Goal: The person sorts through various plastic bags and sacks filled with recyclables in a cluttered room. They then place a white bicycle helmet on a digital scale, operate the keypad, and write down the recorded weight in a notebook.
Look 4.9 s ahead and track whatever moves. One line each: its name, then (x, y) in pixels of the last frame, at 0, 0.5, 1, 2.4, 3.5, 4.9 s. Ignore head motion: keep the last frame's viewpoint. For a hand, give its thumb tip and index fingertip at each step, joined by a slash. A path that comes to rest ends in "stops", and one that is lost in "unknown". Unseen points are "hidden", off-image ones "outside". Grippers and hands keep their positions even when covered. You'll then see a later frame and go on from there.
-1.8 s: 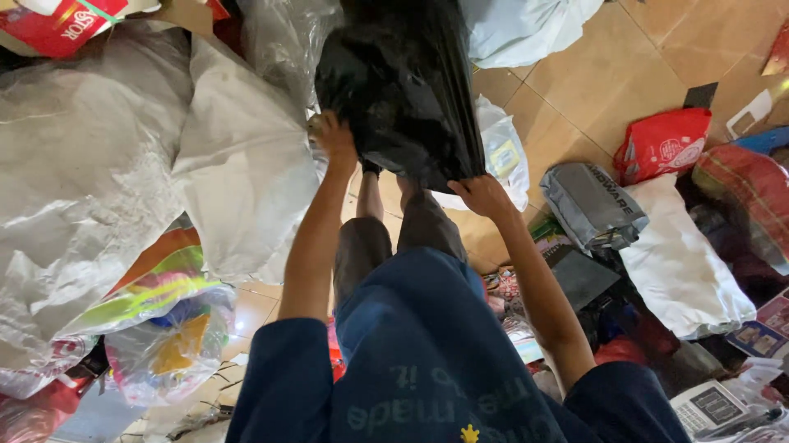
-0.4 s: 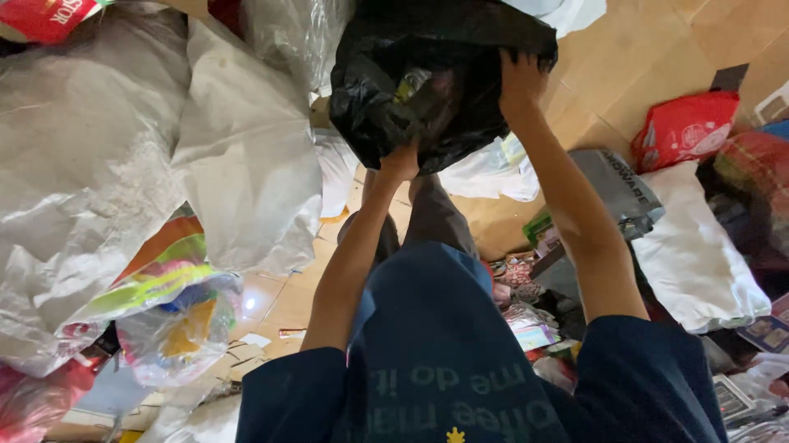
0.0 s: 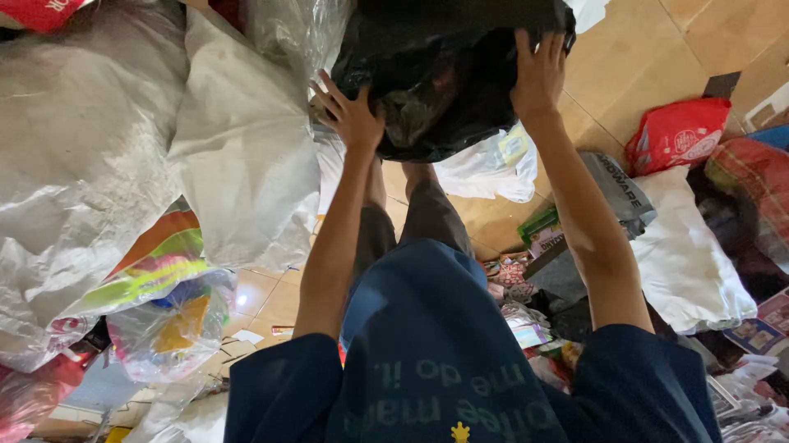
black plastic trash bag: (444, 74) (413, 71) (436, 72) (568, 94) outside outside
left hand: (385, 110)/(371, 84) (355, 68)/(317, 17) (377, 109)/(359, 94) (290, 153)/(294, 137) outside outside
right hand: (517, 79)/(522, 26) (513, 26)/outside (508, 57)/(527, 48) (627, 150)/(647, 130) outside outside

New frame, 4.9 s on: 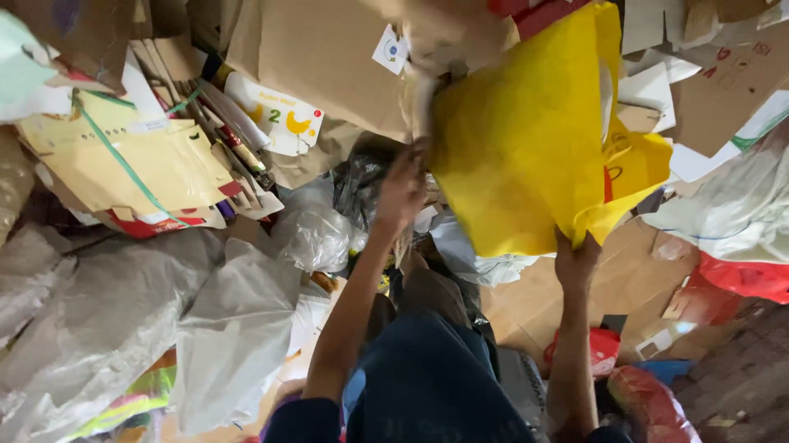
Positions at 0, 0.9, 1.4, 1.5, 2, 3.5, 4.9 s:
yellow tote bag: (536, 135) (515, 210) (316, 184) (261, 208) outside (165, 180) hidden
flattened blue cookie box: hidden (315, 119) (315, 130) (315, 132) (316, 142) (316, 142) hidden
left hand: (420, 176)/(425, 154) (348, 198)/(329, 184) (298, 235)/(327, 216) (286, 251)/(308, 223) (286, 86)/(260, 82) (255, 409)/(236, 402) outside
right hand: (560, 229)/(568, 222) (497, 204)/(503, 192) (344, 300)/(343, 282) (293, 349)/(284, 330) outside (284, 355)/(268, 341) outside

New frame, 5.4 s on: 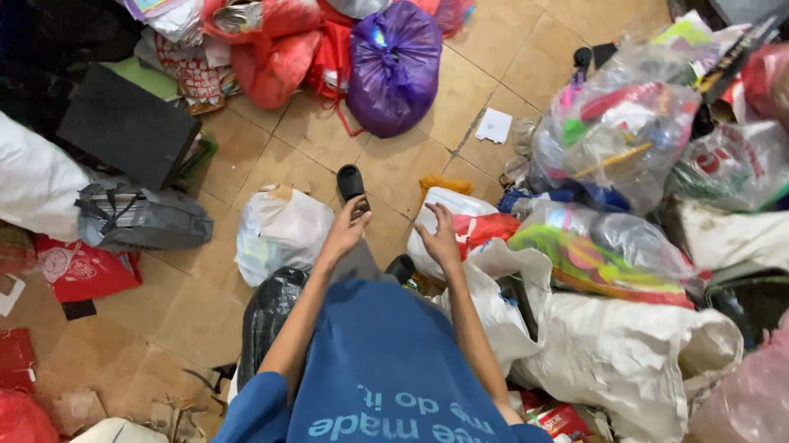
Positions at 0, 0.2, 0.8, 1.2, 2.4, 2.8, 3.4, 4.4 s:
left hand: (371, 214)/(366, 198) (338, 171)/(331, 157) (324, 68)/(319, 60) outside (188, 57)/(179, 53) (166, 36)/(157, 34) (54, 17)/(34, 24) outside
right hand: (416, 225)/(429, 203) (403, 184)/(415, 162) (409, 95)/(416, 72) (431, 1)/outside (245, 25)/outside (211, 5)/outside outside outside

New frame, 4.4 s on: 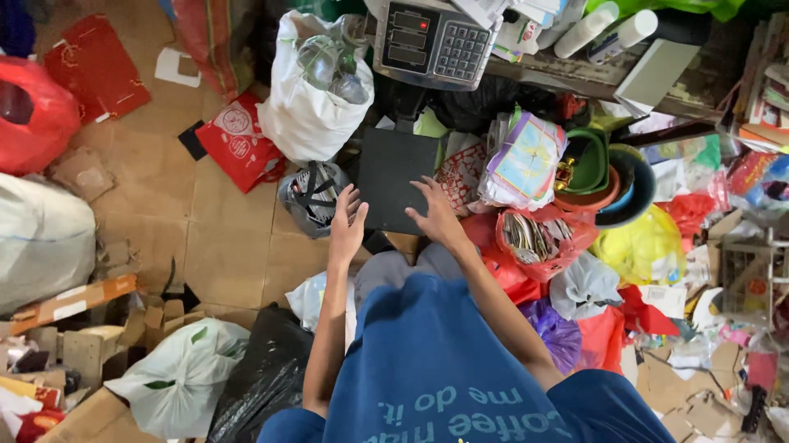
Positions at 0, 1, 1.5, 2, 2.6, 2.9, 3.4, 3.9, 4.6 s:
white helmet: hidden hidden hidden hidden (373, 136) (333, 189) (376, 181) (391, 195) (391, 221)
left hand: (364, 203)/(352, 184) outside (421, 131)/(423, 124) (384, 89)/(386, 84) outside (307, 79)/(313, 57) (306, 168)/(310, 151) (328, 205)/(332, 189) (348, 209)/(365, 205)

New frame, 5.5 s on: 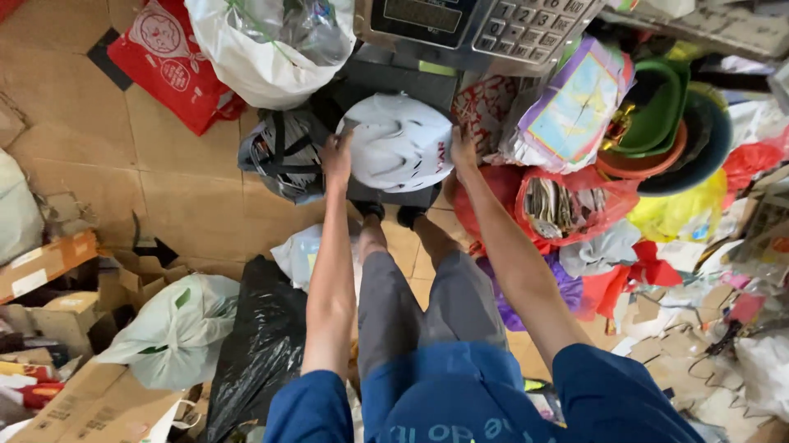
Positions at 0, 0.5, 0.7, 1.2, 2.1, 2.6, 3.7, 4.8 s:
left hand: (346, 135)/(338, 138) (383, 168)/(347, 154) (384, 197)/(356, 179) (352, 225)/(325, 197) (434, 216)/(414, 183) (358, 103)/(354, 93) (378, 53)/(345, 15) (378, 55)/(334, 9)
right hand: (457, 125)/(462, 118) (450, 164)/(467, 152) (440, 194)/(462, 177) (439, 230)/(462, 211) (484, 204)/(498, 185) (485, 127)/(556, 62) (449, 133)/(498, 73) (464, 116)/(530, 55)

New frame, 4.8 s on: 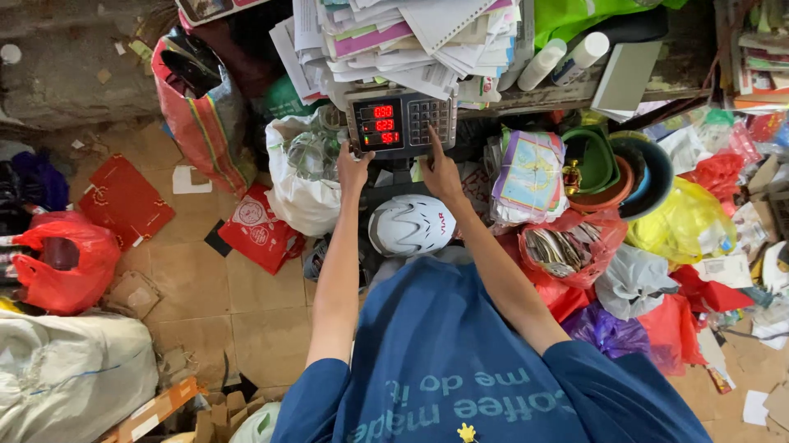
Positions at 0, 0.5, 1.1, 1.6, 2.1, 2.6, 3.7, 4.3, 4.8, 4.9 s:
right hand: (421, 161)/(436, 123) (424, 182)/(435, 143) (433, 152)/(455, 113) (437, 148)/(459, 113) (426, 162)/(431, 129) (433, 149)/(450, 114) (420, 161)/(433, 119) (425, 168)/(427, 127) (428, 161)/(435, 119) (426, 162)/(435, 122)

